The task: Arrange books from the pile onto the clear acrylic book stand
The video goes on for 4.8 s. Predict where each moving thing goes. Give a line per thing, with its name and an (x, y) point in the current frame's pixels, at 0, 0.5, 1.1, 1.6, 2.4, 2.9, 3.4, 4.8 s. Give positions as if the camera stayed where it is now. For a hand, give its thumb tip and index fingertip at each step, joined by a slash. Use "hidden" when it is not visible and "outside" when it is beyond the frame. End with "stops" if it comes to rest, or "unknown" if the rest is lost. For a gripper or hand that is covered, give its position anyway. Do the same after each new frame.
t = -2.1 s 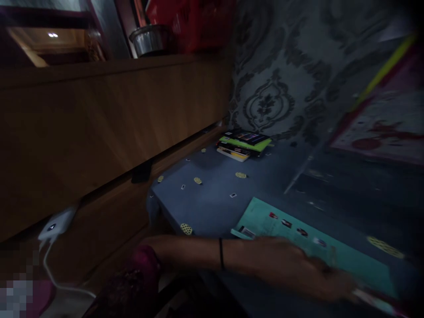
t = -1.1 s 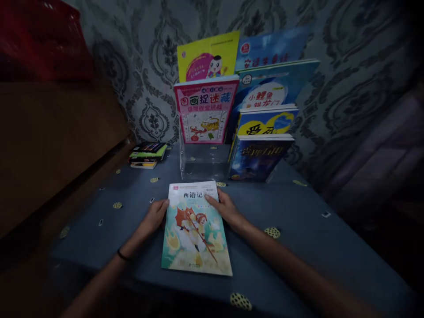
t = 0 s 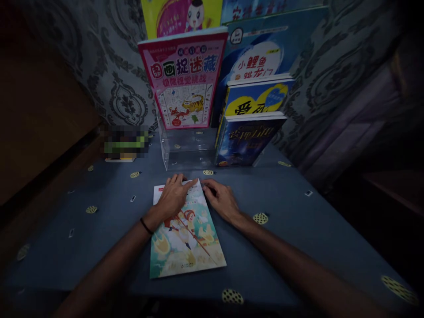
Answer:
Journey to the West paperback with white and teal cover: (185, 225) (184, 222) (183, 221) (184, 223) (182, 221) (181, 222) (171, 220) (169, 218)
left hand: (184, 188)/(197, 181) (203, 248)/(214, 236) (162, 198)/(163, 186) (158, 196)/(162, 186) (156, 194)/(163, 186) (157, 195)/(162, 186) (154, 195)/(159, 185) (185, 279)/(205, 271)
right hand: (205, 187)/(197, 183) (205, 188)/(198, 182) (174, 229)/(172, 209) (179, 203)/(180, 184) (143, 263)/(143, 230) (191, 255)/(183, 225) (179, 259)/(177, 224) (189, 197)/(185, 186)

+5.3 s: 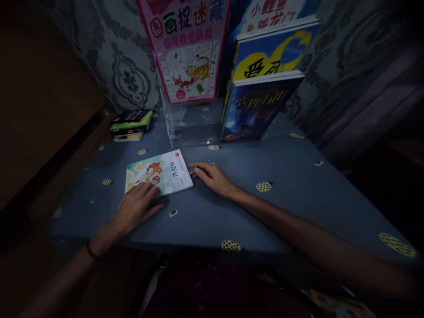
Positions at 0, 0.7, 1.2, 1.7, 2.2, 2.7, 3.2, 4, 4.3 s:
Journey to the West paperback with white and teal cover: (160, 176) (159, 177) (160, 176) (159, 176) (158, 175) (151, 178) stops
left hand: (162, 202)/(158, 194) (182, 184)/(180, 181) (180, 183)/(181, 180) (180, 186)/(182, 181) (161, 197)/(158, 179) (148, 210)/(146, 195) (145, 218)/(145, 201) (141, 208)/(144, 208) (143, 214)/(146, 207)
right hand: (194, 170)/(185, 168) (196, 172)/(185, 169) (196, 171)/(185, 168) (197, 170)/(187, 167) (191, 187)/(185, 190) (185, 163)/(178, 168) (178, 173)/(171, 170) (165, 199)/(154, 197) (160, 209)/(147, 208)

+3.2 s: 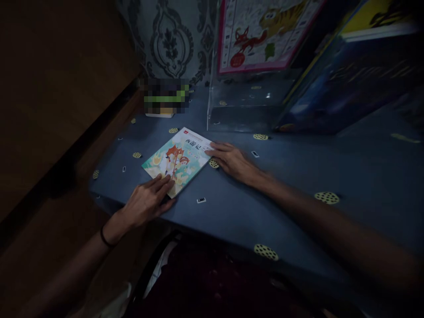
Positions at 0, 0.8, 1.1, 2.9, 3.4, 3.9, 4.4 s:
Journey to the West paperback with white and teal cover: (179, 159) (182, 159) (182, 159) (181, 165) (189, 142) (206, 182) (205, 184)
left hand: (173, 199)/(175, 181) (172, 188)/(173, 188) (173, 194)/(175, 188) (173, 155)/(165, 155) (172, 147)/(164, 150) (192, 214)/(201, 208) (196, 167)/(193, 150)
right hand: (213, 159)/(204, 155) (196, 184)/(184, 179) (189, 193)/(176, 189) (190, 194)/(177, 185) (209, 147)/(198, 154) (223, 156)/(225, 155) (223, 161)/(221, 157)

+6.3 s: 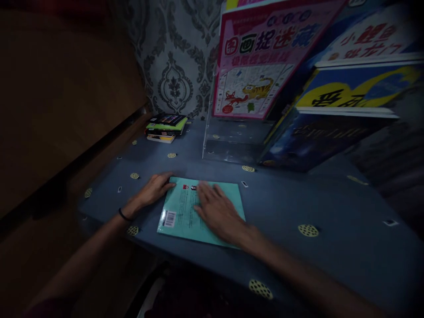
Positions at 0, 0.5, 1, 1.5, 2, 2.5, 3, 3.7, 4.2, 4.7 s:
Journey to the West paperback with white and teal cover: (201, 210) (202, 211) (203, 211) (211, 244) (222, 212) (203, 194) (210, 203) (209, 206) (210, 207) (208, 204)
left hand: (176, 183)/(177, 181) (175, 183)/(178, 176) (184, 198)/(183, 186) (188, 269)/(209, 243) (193, 235)/(194, 234) (182, 185)/(183, 188) (203, 194)/(197, 186) (195, 190)/(199, 176) (202, 185)/(199, 171) (226, 263)/(230, 227)
right hand: (191, 206)/(189, 187) (214, 203)/(214, 183) (216, 204)/(217, 185) (233, 240)/(229, 210) (302, 205)/(248, 202) (236, 185)/(223, 177) (228, 176)/(220, 181) (199, 197)/(194, 180) (212, 184)/(215, 171) (215, 184)/(217, 172)

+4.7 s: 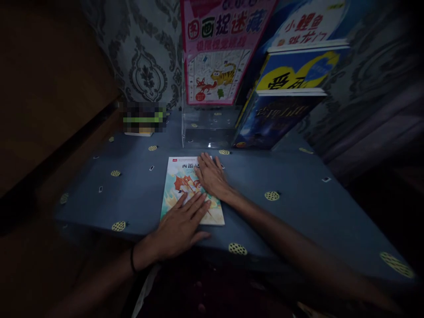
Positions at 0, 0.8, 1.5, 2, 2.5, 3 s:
Journey to the West paperback with white and teal cover: (191, 188) (191, 188) (192, 189) (193, 188) (198, 182) (204, 172)
left hand: (210, 234)/(211, 204) (182, 185)/(175, 170) (173, 164)/(173, 164) (177, 165)/(176, 167) (179, 153)/(178, 156) (187, 152)/(185, 149)
right hand: (196, 169)/(198, 158) (197, 187)/(197, 171) (198, 178)/(195, 165) (201, 173)/(200, 159) (211, 160)/(206, 158) (221, 153)/(218, 148)

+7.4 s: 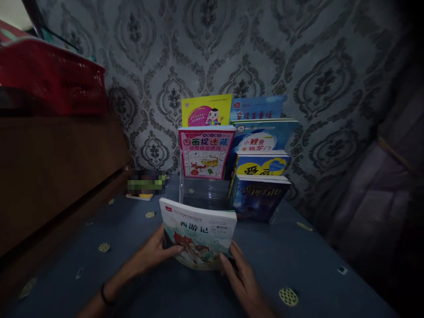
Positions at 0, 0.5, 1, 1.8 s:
Journey to the West paperback with white and teal cover: (196, 237) (199, 229) (199, 200) (204, 131)
left hand: (183, 243)/(182, 224) (187, 233)/(182, 215) (189, 206)/(185, 193) (195, 142)/(187, 130)
right hand: (220, 253)/(215, 238) (223, 247)/(218, 233) (224, 213)/(219, 206) (227, 142)/(224, 141)

